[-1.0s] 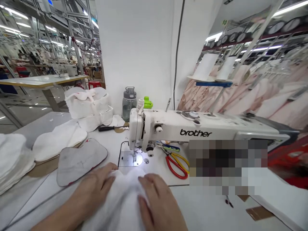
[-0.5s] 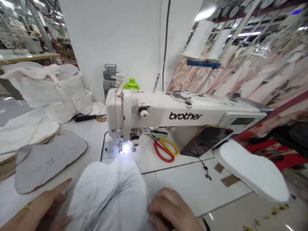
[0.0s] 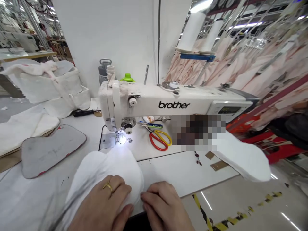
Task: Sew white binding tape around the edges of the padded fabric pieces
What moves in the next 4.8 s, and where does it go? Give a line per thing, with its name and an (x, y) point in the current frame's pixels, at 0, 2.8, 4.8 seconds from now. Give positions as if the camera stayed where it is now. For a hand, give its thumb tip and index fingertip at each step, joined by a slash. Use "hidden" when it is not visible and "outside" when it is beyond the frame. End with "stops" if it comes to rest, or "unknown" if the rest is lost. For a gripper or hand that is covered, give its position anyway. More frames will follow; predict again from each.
white padded fabric piece (layered): (107, 180) (105, 187) (108, 187)
left hand: (125, 195)/(130, 199) outside/(83, 223) (74, 210)/(77, 222)
right hand: (150, 200)/(141, 198) (135, 195)/(134, 207) (136, 196)/(134, 206)

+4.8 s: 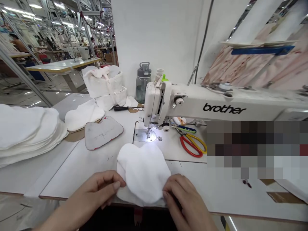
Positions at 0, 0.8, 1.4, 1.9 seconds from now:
left hand: (122, 180)/(121, 190) (119, 190)/(111, 205) (139, 188)/(151, 184) (146, 187)/(157, 168)
right hand: (168, 190)/(165, 198) (172, 201)/(164, 198) (178, 196)/(170, 194) (177, 198)/(172, 202)

